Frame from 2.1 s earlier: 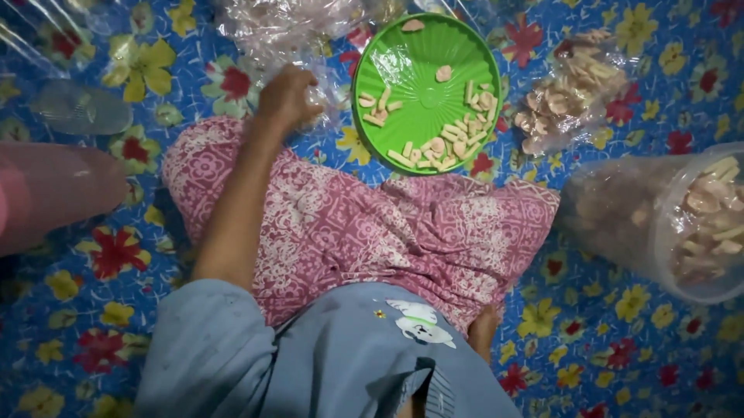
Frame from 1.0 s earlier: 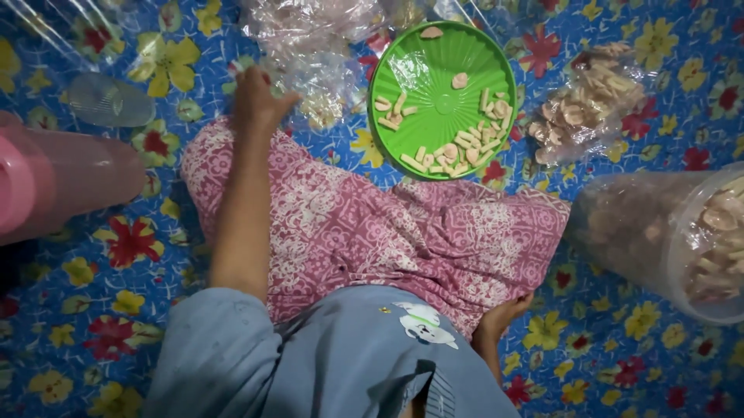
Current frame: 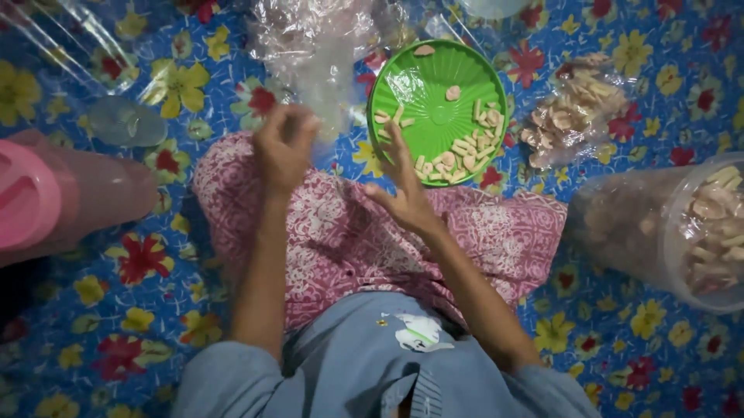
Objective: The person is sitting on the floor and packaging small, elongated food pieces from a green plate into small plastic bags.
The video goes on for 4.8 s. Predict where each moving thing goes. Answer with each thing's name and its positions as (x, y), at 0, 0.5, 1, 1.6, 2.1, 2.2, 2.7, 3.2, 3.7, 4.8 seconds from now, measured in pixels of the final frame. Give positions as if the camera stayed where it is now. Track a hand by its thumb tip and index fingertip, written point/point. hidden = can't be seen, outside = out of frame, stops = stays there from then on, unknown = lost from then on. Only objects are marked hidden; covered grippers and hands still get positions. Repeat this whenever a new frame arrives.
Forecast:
bundle of clear plastic bags: (325, 95) (376, 124) (384, 136) (372, 144) (355, 154) (354, 149) (313, 27) (308, 39) stops
small clear plastic bag: hidden hidden hidden hidden (313, 118) (297, 105) (263, 112) (361, 180) (427, 198) (454, 211)
left hand: (315, 119)/(309, 116) (335, 140)/(319, 118) (348, 138)/(348, 134) (332, 136)/(333, 143) (290, 111)/(294, 111) (261, 101)/(265, 101) (227, 104)/(233, 105) (363, 172)/(358, 167) (428, 192)/(425, 185) (461, 216)/(454, 204)
right hand: (357, 190)/(392, 123) (413, 127)/(397, 109) (425, 135)/(407, 115) (417, 144)/(400, 130) (358, 171)/(380, 130) (351, 155)/(361, 127) (324, 12)/outside (374, 183)/(370, 179) (430, 197)/(432, 194) (465, 216)/(453, 213)

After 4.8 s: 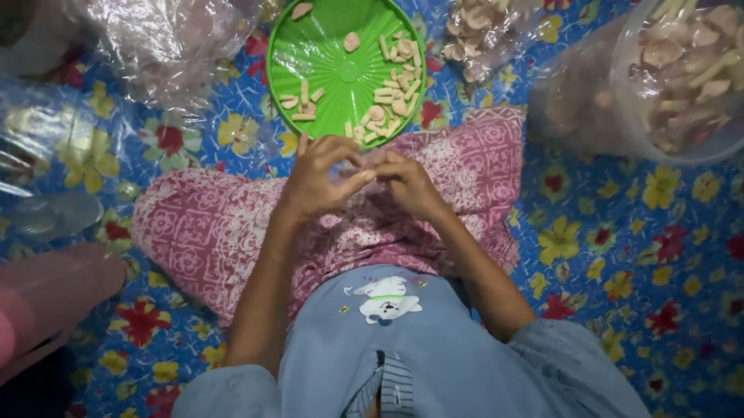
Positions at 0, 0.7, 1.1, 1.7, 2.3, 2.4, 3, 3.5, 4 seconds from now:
small clear plastic bag: (363, 176) (358, 173) (358, 164) (357, 160) (351, 130) (350, 129) (331, 116) (336, 117) (344, 121)
handful of pale food pieces: hidden hidden hidden hidden hidden hidden (390, 96) (368, 105) (354, 102)
left hand: (370, 179)/(358, 170) (362, 191)/(354, 149) (354, 162)/(342, 135) (347, 149)/(346, 139) (365, 144)/(347, 94) (362, 141)/(347, 96) (347, 131)/(332, 92) (346, 131)/(330, 91) (348, 142)/(338, 102)
right hand: (379, 176)/(360, 179) (388, 181)/(373, 178) (377, 170)/(362, 163) (372, 155)/(358, 146) (371, 134)/(348, 124) (368, 129)/(348, 119) (379, 121)/(394, 77) (370, 108)/(368, 91) (360, 122)/(358, 92)

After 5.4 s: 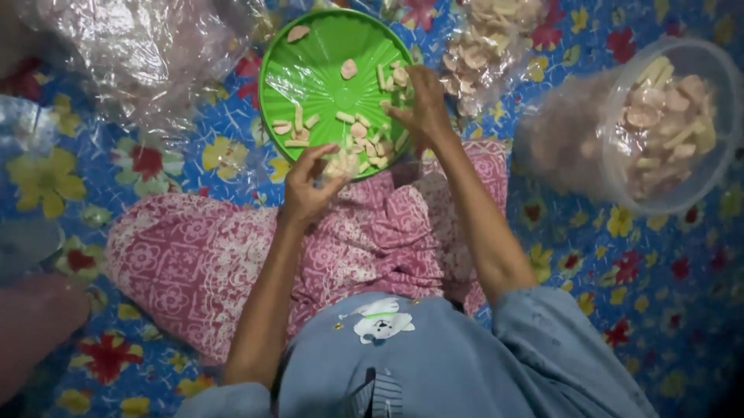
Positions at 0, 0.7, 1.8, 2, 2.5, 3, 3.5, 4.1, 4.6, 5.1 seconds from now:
small clear plastic bag: (341, 166) (337, 160) (336, 190) (335, 196) (342, 199) (346, 198) (352, 186) (342, 182) (341, 198) (316, 192)
handful of pale food pieces: (374, 145) (374, 131) (340, 191) (337, 196) (342, 203) hidden hidden hidden hidden (364, 150)
left hand: (348, 179)/(334, 147) (347, 169)/(334, 140) (361, 203)/(333, 166) (361, 209)/(331, 170) (368, 208)/(335, 168) (334, 186)/(322, 158) (349, 165)/(345, 164) (342, 162)/(341, 157) (368, 208)/(339, 165) (338, 196)/(312, 163)
right hand: (387, 110)/(403, 67) (382, 120)/(377, 113) (355, 185)/(345, 160) (347, 192)/(350, 176) (358, 196)/(349, 175) (370, 183)/(356, 174) (380, 198)/(363, 199) (360, 182)/(360, 181) (348, 196)/(336, 186) (382, 167)/(397, 131)

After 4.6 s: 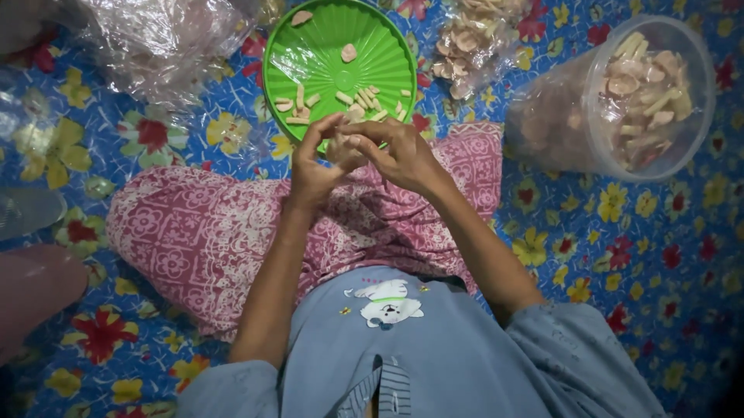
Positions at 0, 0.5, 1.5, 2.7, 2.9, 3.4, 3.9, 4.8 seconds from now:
small clear plastic bag: (344, 145) (318, 153) (323, 148) (315, 126) (318, 126) (330, 114) (330, 108) (336, 101)
handful of pale food pieces: hidden (363, 120) (341, 122) (348, 86) (345, 91) (328, 95) (327, 95) hidden
left hand: (369, 159)/(342, 114) (340, 153)/(315, 121) (332, 138)/(316, 114) (328, 125)/(310, 98) (334, 122)/(314, 96) (331, 125)/(316, 93) (353, 104)/(322, 73) (357, 113)/(321, 54)
right hand: (351, 138)/(340, 130) (381, 136)/(395, 102) (341, 134)/(339, 120) (342, 81)/(350, 58) (335, 89)/(344, 63) (348, 97)/(346, 71) (343, 107)/(342, 90) (359, 93)/(354, 93)

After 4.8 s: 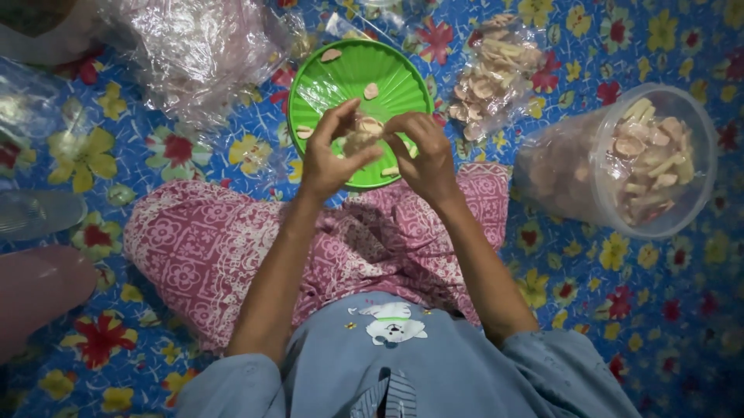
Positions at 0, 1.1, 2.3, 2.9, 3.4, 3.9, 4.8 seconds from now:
bundle of clear plastic bags: (200, 70) (200, 70) (200, 70) (200, 70) (195, 61) (196, 57) (195, 47)
small clear plastic bag: (362, 137) (373, 163) (389, 190) (481, 54) (442, 33) stops
left hand: (385, 154)/(357, 98) (383, 162)/(382, 165) (348, 199)/(340, 197) (214, 166)/(224, 164) (246, 67)/(249, 69) (249, 64)/(257, 74) outside
right hand: (387, 135)/(384, 135) (392, 178)/(402, 169) (408, 181)/(409, 182) (524, 82)/(543, 72) (459, 158)/(460, 144) stops

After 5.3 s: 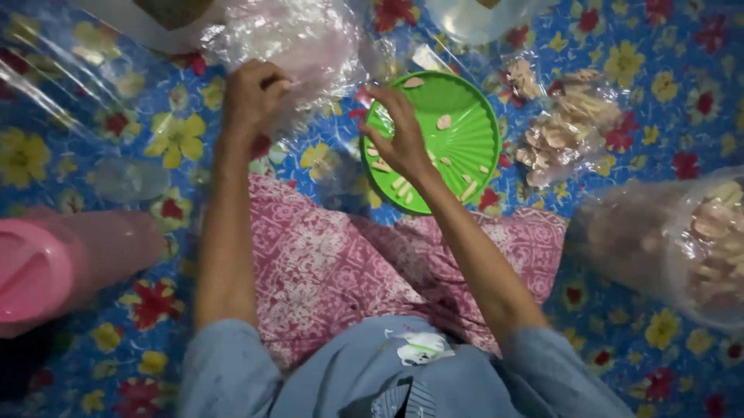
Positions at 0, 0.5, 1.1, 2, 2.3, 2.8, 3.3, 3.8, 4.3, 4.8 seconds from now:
bundle of clear plastic bags: (291, 60) (280, 38) (279, 42) (287, 70) stops
small clear plastic bag: hidden hidden (267, 86) (357, 170) (381, 209) (411, 239) (422, 251) (415, 240) (390, 202) (400, 190)
round pink food slice: (443, 121) (443, 121) (443, 121) (443, 121) (443, 121) (443, 121) (443, 121) (443, 121) (445, 119) (425, 112)
left hand: (284, 85)/(286, 83) (273, 85)/(281, 78) (270, 98)/(277, 99) (363, 189)/(365, 192) (402, 230)/(399, 214) (415, 242)/(416, 238) (418, 250)/(411, 250) (425, 252)/(432, 217) (393, 205)/(389, 194) (397, 197)/(394, 188)
right hand: (358, 126)/(365, 90) (286, 92)/(288, 78) (304, 80)/(290, 68) (369, 184)/(369, 176) (398, 209)/(397, 200) (404, 241)/(409, 236) (433, 251)/(425, 252) (429, 245)/(430, 225) (442, 133)/(435, 122) (432, 101)/(430, 107)

